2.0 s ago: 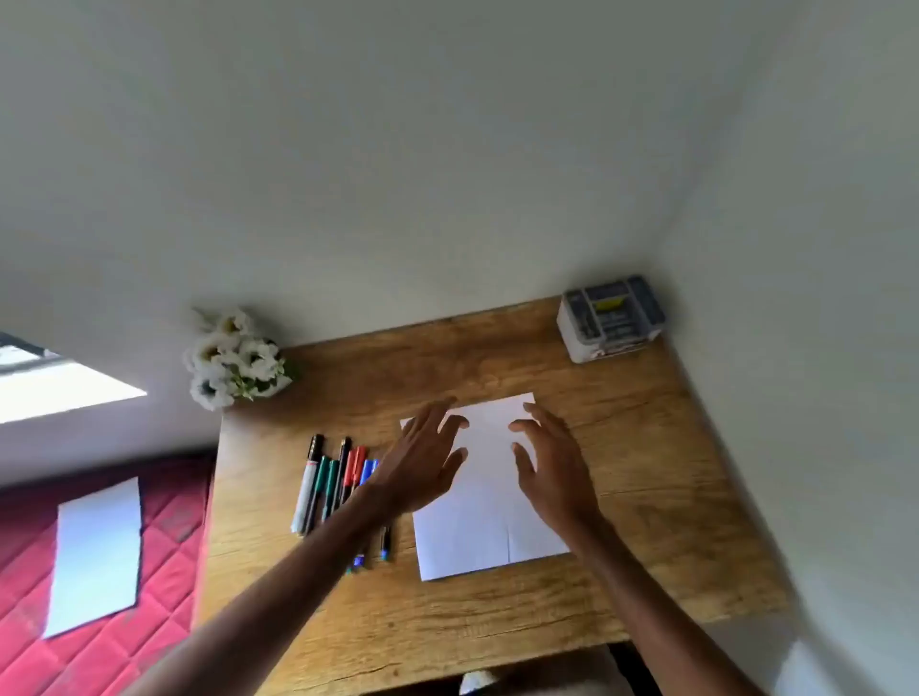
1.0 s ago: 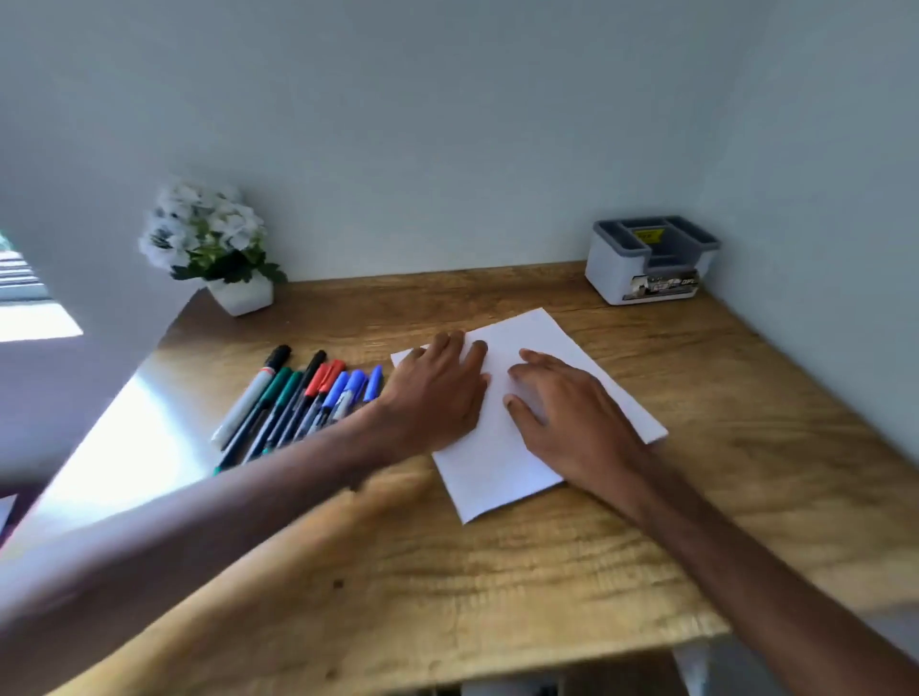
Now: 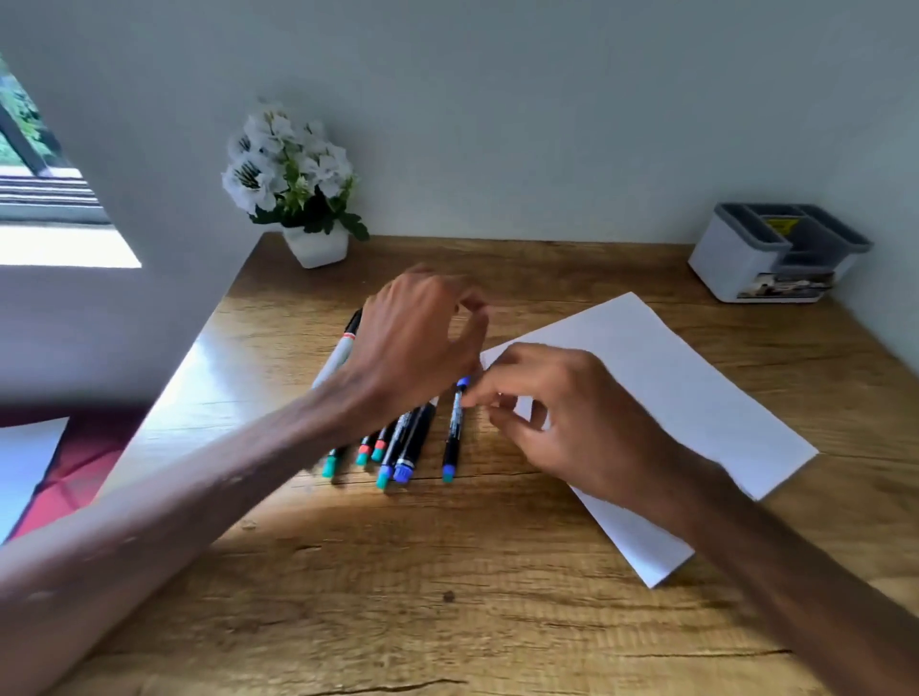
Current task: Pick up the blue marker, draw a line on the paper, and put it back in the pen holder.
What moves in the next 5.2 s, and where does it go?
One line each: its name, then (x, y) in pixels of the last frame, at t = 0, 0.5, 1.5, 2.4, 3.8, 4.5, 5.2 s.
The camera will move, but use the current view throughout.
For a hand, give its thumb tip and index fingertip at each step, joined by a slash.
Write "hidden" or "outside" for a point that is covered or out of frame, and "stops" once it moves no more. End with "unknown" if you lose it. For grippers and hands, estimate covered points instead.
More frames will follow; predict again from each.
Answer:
slim blue marker: (457, 416) (469, 420) (600, 323) (603, 343) (636, 336) (664, 378) (635, 411)
blue marker cap: (464, 379) (472, 363) (564, 365) (538, 350) (506, 336) (504, 398) (509, 404)
left hand: (481, 307)/(488, 305) (477, 314)/(481, 315) (533, 401)/(546, 390) (546, 353)/(547, 334) (505, 345)/(510, 339) (546, 441)/(553, 396) (548, 465)/(559, 413)
right hand: (492, 418)/(467, 402) (507, 421)/(458, 426) (590, 321)/(581, 325) (599, 356)/(595, 331) (592, 358)/(577, 333) (612, 351)/(578, 354) (559, 435)/(559, 441)

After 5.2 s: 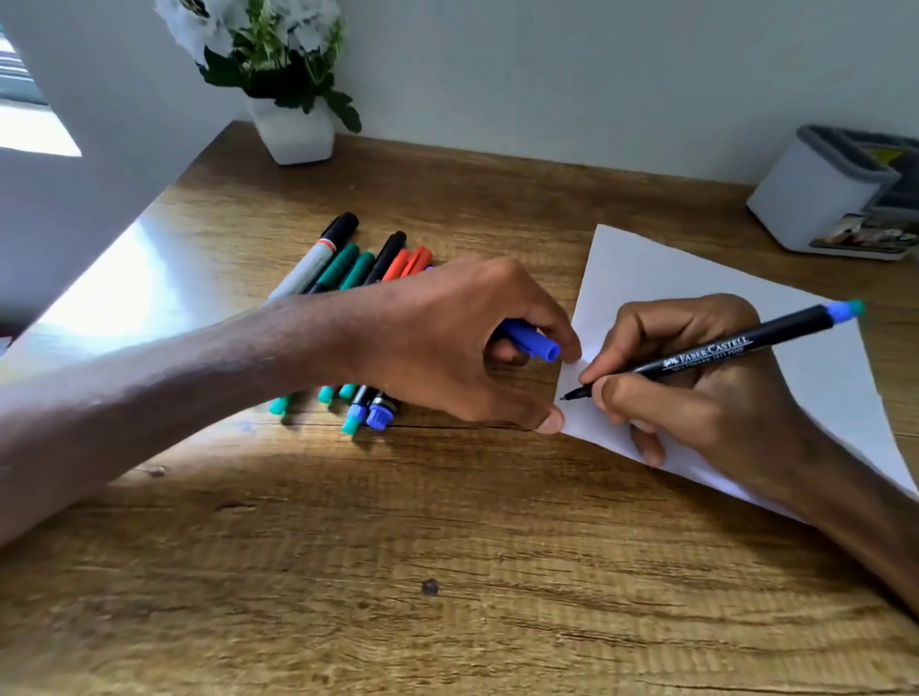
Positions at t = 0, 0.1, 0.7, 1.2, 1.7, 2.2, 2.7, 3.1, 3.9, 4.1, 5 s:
slim blue marker: (714, 352) (721, 364) (711, 377) (707, 375) (708, 367) (708, 360) (708, 353) (727, 340) (723, 332) (722, 329) (685, 294)
blue marker cap: (528, 340) (529, 341) (527, 338) (525, 336) (524, 338) (524, 338) (523, 337) (523, 338) (556, 305) (569, 304) (560, 290)
left hand: (578, 420)/(593, 356) (574, 418)/(594, 354) (569, 416)/(595, 356) (564, 412)/(592, 351) (573, 421)/(593, 357) (570, 421)/(590, 358) (569, 422)/(590, 361) (567, 419)/(591, 359) (540, 291)/(565, 301) (560, 293)/(585, 308) (593, 301)/(626, 297)
right hand: (594, 383)/(595, 390) (593, 393)/(595, 401) (583, 410)/(581, 413) (579, 408)/(576, 409) (579, 401)/(578, 405) (582, 388)/(580, 398) (584, 377)/(581, 388) (594, 357)/(599, 368) unknown

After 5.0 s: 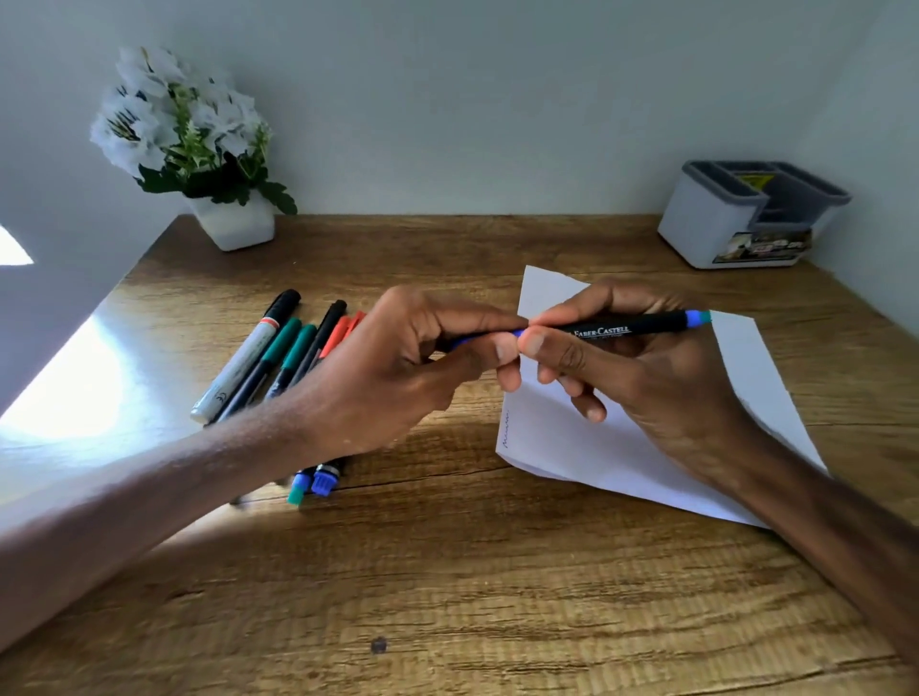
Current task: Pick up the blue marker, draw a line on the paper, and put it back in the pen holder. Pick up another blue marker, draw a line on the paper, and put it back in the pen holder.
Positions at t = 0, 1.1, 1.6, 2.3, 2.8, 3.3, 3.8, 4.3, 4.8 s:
slim blue marker: (582, 332) (782, 118) (823, 117) (765, 177) stops
thick blue marker with silver band: (330, 471) (330, 471) (330, 471) (330, 471) (330, 471) (330, 471) (387, 400) (526, 239) (564, 274)
blue marker cap: (474, 342) (839, 68) (881, 82) (774, 167) stops
left hand: (507, 347)/(538, 338) (629, 360)/(657, 307) (622, 375)/(643, 342) (622, 374)/(643, 341) (623, 334)/(624, 330) (386, 309)/(384, 299) (442, 351)/(407, 333) (522, 162)/(493, 186) (522, 279)/(528, 274)
right hand: (541, 342)/(537, 326) (759, 125)/(867, 23) (891, 89)/(904, 61) (737, 185)/(784, 136) (590, 220)/(592, 238) (481, 364)/(500, 340) (496, 326)/(495, 334) (528, 225)/(488, 258) (540, 281)/(539, 309)

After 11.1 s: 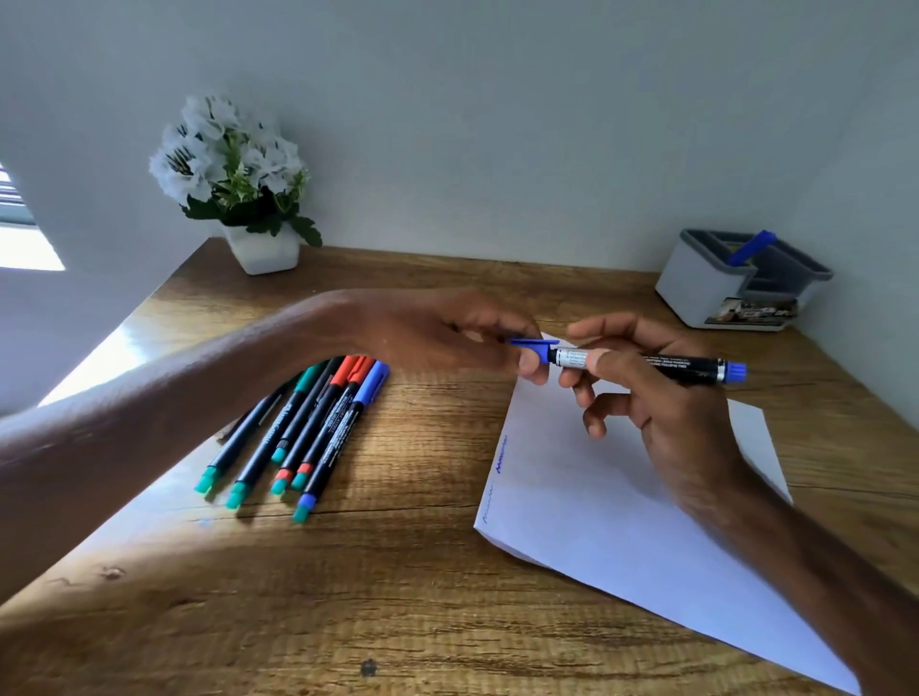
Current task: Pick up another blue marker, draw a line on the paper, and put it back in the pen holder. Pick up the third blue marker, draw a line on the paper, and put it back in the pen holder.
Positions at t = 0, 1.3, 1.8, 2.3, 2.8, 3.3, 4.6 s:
thick blue marker with silver band: (639, 364) (619, 319) (707, 291) (804, 194) (761, 228) (756, 251) (773, 249)
left hand: (542, 359)/(545, 360) (559, 322)/(570, 302) (662, 314)/(646, 290) (631, 411)/(634, 394) (630, 410)/(633, 393) (634, 411)/(635, 392) (387, 394)/(337, 318)
right hand: (587, 352)/(570, 338) (642, 309)/(646, 296) (690, 295)/(697, 270) (790, 203)/(864, 145) (766, 229)/(774, 212) (735, 260)/(760, 232) (456, 415)/(461, 413)

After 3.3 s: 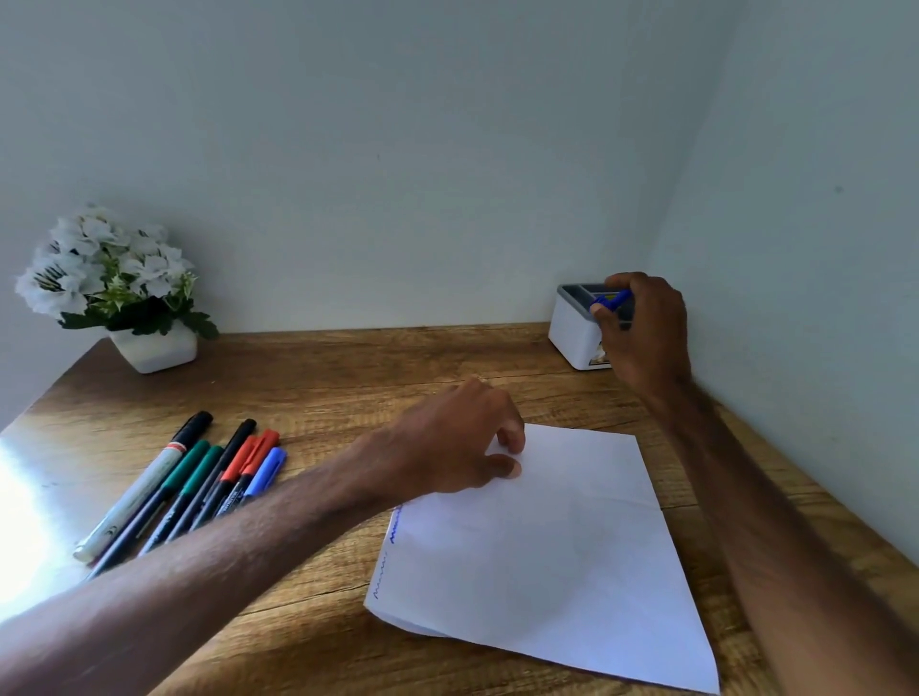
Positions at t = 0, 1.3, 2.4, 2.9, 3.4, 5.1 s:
slim blue marker: (244, 499) (244, 499) (329, 461) (381, 408) (411, 405) (511, 372)
blue marker cap: (266, 472) (266, 472) (359, 421) (384, 346) (406, 339) (383, 417)
left hand: (521, 460)/(524, 441) (277, 482)/(231, 408) (364, 434)/(338, 423) (388, 365)/(368, 386) (406, 361)/(412, 371) (407, 461)/(379, 442)
right hand: (595, 310)/(611, 285) (343, 494)/(352, 490) (382, 451)/(380, 458) (404, 378)/(402, 413) (411, 383)/(397, 392) (477, 426)/(459, 396)

